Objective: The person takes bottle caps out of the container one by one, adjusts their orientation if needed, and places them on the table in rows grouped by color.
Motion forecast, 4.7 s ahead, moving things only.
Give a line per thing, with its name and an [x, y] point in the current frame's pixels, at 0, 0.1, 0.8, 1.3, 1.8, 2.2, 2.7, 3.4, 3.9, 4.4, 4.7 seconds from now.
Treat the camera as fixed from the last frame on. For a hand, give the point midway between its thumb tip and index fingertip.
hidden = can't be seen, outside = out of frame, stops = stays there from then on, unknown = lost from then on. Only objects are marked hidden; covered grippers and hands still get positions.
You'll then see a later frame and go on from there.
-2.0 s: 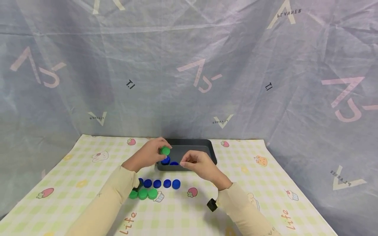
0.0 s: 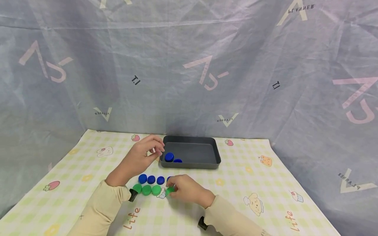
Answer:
large blue bottle cap: [169, 157] [169, 157] [169, 157] [169, 157] [169, 157] [169, 157] [169, 157] [173, 158] [174, 149] [174, 138] [174, 147]
left hand: [162, 154] [162, 154] [164, 154] [165, 154] [170, 148] [178, 140] [173, 150] [172, 158] [174, 150] [180, 141] [180, 150]
right hand: [169, 192] [169, 191] [168, 194] [175, 177] [179, 169] [180, 169] [182, 166] [181, 169] [182, 167] [185, 162] [185, 163]

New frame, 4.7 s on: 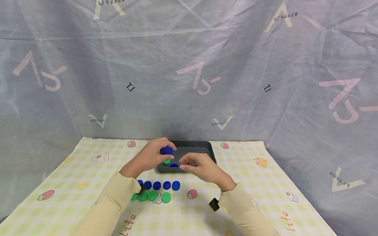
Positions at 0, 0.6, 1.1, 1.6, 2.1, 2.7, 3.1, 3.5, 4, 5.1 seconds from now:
large blue bottle cap: [167, 151] [166, 157] [171, 160] [179, 160] [177, 161] [183, 163] [186, 181] [188, 185] stops
left hand: [175, 154] [170, 158] [174, 160] [177, 159] [172, 155] [166, 153] [160, 149] [160, 150] [160, 151] [173, 143]
right hand: [180, 166] [178, 161] [174, 163] [176, 162] [175, 162] [180, 166] [185, 184] [186, 188] [186, 188] [182, 183]

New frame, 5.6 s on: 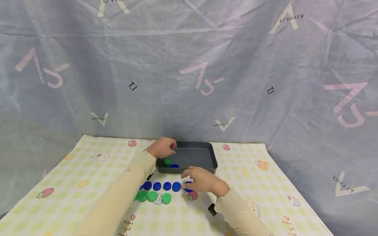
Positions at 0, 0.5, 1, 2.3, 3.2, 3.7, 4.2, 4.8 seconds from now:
green bottle cap: [168, 161] [169, 163] [169, 160] [165, 168] [175, 166] [177, 164] [179, 182] [178, 197]
left hand: [176, 151] [171, 159] [169, 161] [171, 174] [178, 167] [177, 164] [165, 156] [166, 158]
right hand: [183, 183] [183, 184] [182, 184] [177, 180] [175, 169] [174, 170] [177, 185] [179, 200]

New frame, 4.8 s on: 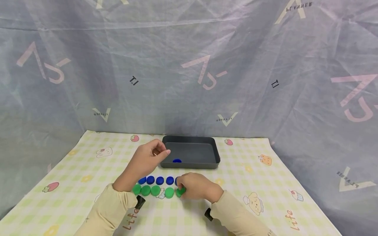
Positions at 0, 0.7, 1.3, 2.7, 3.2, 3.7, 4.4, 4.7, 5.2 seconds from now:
left hand: [168, 153] [180, 145] [178, 145] [173, 158] [173, 156] [172, 155] [174, 158] [172, 159] [173, 150]
right hand: [182, 195] [180, 189] [183, 181] [187, 177] stops

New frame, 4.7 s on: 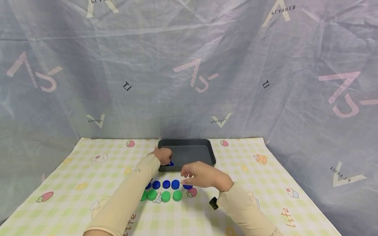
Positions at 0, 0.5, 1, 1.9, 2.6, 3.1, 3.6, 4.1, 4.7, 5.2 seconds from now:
small blue bottle cap: [171, 164] [170, 155] [171, 146] [182, 156] [184, 163] [196, 176] [198, 184] stops
left hand: [168, 162] [169, 153] [172, 144] [182, 155] [177, 161] [164, 153] [164, 153] [163, 148] [180, 142] [176, 153]
right hand: [182, 181] [182, 180] [183, 179] [186, 153] [181, 165] [194, 178] [198, 188] [195, 181] [191, 176] [190, 177]

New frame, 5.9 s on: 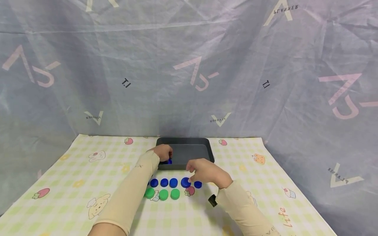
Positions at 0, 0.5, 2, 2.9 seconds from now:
blue bottle cap: [168, 161] [169, 158] [170, 166] [190, 165]
left hand: [170, 159] [170, 156] [171, 162] [164, 164]
right hand: [188, 178] [188, 178] [176, 166] [188, 168]

